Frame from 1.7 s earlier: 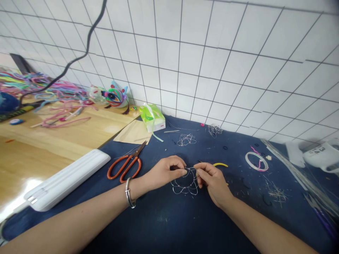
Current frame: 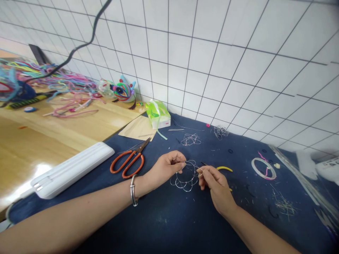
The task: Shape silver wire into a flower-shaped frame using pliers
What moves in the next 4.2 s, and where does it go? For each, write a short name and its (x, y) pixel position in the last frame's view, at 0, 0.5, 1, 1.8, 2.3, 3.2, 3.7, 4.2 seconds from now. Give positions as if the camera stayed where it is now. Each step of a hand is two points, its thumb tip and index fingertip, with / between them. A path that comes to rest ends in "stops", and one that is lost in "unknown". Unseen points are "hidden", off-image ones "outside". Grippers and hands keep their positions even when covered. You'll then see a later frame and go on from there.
silver wire flower frame: (184, 176) (185, 176) (185, 175) (186, 171) stops
right hand: (205, 171)/(199, 171) (205, 170)/(199, 171) (205, 171)/(199, 170) (197, 179)/(197, 168) (197, 180)/(197, 168) (200, 177)/(198, 167) (201, 175)/(201, 164) (203, 174)/(202, 169)

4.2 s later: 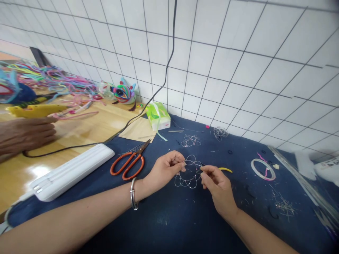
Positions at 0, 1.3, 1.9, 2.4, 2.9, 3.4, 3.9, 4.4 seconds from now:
silver wire flower frame: (189, 172) (191, 179) (193, 174) (193, 177) (193, 180) (192, 179) (191, 179) (190, 176)
left hand: (185, 163)/(184, 162) (190, 172)/(188, 171) (189, 169)/(187, 167) (190, 173)/(189, 171) (192, 181)/(191, 173) (186, 169)/(189, 167) (189, 169)/(188, 163) (188, 168)/(186, 167)
right hand: (203, 175)/(202, 170) (200, 186)/(192, 180) (202, 178)/(207, 169) (199, 179)/(202, 165) (198, 180)/(199, 165) (198, 182)/(198, 164) (199, 179)/(199, 162) (203, 175)/(201, 162)

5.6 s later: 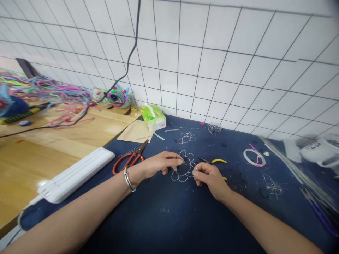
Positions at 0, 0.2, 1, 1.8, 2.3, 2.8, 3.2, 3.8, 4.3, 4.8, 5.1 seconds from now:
silver wire flower frame: (184, 167) (184, 167) (185, 178) (188, 165) (188, 168) (188, 185) (185, 179) (184, 172) (184, 173) (184, 175) (182, 177)
left hand: (182, 161)/(185, 162) (183, 161)/(187, 163) (186, 171)/(185, 168) (183, 160)/(180, 161) (184, 164)/(183, 158) (188, 173)/(188, 170) (185, 170)/(184, 168) (183, 163)/(182, 161) (183, 164)/(182, 162) (183, 166)/(183, 163) (183, 167)/(184, 164)
right hand: (195, 173)/(195, 176) (196, 171)/(196, 176) (195, 169)/(195, 172) (199, 166)/(196, 160) (200, 164)/(197, 161) (198, 167)/(195, 164) (203, 166)/(199, 163) (197, 176)/(199, 179) (206, 180)/(210, 179) (210, 179)/(212, 182) (210, 177)/(207, 176)

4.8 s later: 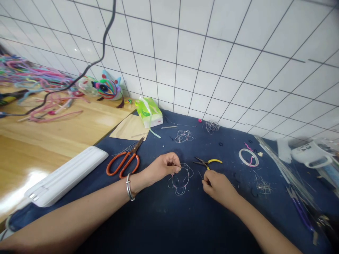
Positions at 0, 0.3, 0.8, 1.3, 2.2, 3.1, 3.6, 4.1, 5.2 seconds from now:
silver wire flower frame: (181, 179) (178, 180) (176, 183) (177, 183) (180, 183) (181, 187) stops
short thin silver wire piece: (201, 177) (201, 175) (187, 174) (188, 172) (193, 174) (191, 172) (192, 174) (192, 176) (195, 176)
left hand: (180, 169)/(180, 167) (180, 171)/(180, 167) (179, 174)/(180, 169) (178, 174)/(178, 170) (180, 175)/(182, 171) (182, 178)/(184, 174) stops
right hand: (206, 181)/(207, 184) (206, 179)/(203, 178) (190, 176)/(190, 177) (191, 172)/(191, 177) (201, 177)/(194, 173) (199, 175)/(192, 172) (199, 178)/(192, 174) (199, 179)/(192, 177) (202, 178)/(196, 176)

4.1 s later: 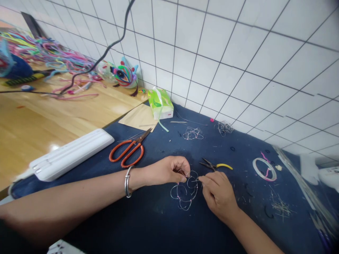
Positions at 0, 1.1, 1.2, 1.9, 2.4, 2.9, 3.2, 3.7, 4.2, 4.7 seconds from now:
short thin silver wire piece: (198, 179) (202, 180) (202, 180) (196, 182) (196, 187) (209, 223) (205, 226) (202, 215) (205, 216) (208, 217)
left hand: (187, 181)/(190, 175) (188, 180)/(189, 177) (188, 181)/(189, 176) (187, 183)/(188, 177) (186, 182)/(189, 179) (184, 179)/(188, 180) (187, 180)/(187, 178) (188, 176)/(185, 173) (189, 176)/(189, 172) (190, 173)/(188, 171)
right hand: (206, 184)/(198, 179) (210, 184)/(203, 179) (211, 184)/(203, 179) (202, 188)/(197, 184) (200, 193)/(195, 188) (201, 202)/(194, 198) (194, 206)/(191, 192) (197, 197)/(194, 194) (197, 198)/(195, 199) (198, 199)/(194, 198)

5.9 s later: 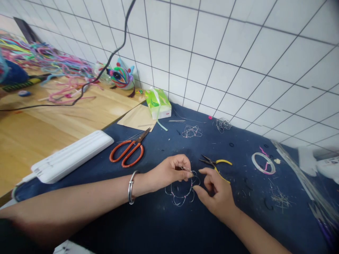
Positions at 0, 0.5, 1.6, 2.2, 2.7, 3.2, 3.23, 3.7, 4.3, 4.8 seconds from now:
silver wire flower frame: (182, 187) (186, 190) (193, 179) (193, 177) (193, 175) (191, 177) (191, 177) (191, 178) (191, 178) (190, 181)
left hand: (193, 175)/(190, 172) (189, 162)/(193, 173) (186, 164)/(189, 166) (185, 164)/(188, 166) (188, 167)/(187, 167) (187, 168)/(187, 166) (187, 168)/(187, 166) (188, 165)/(190, 164) (187, 166)/(188, 167) (188, 170)/(190, 169)
right hand: (197, 187)/(198, 176) (201, 178)/(202, 185) (209, 173)/(208, 177) (210, 172)/(209, 178) (209, 172)/(208, 179) (208, 173)/(208, 182) (208, 173)/(208, 182) (211, 172)/(205, 177) (210, 174)/(209, 170) (208, 163)/(202, 165)

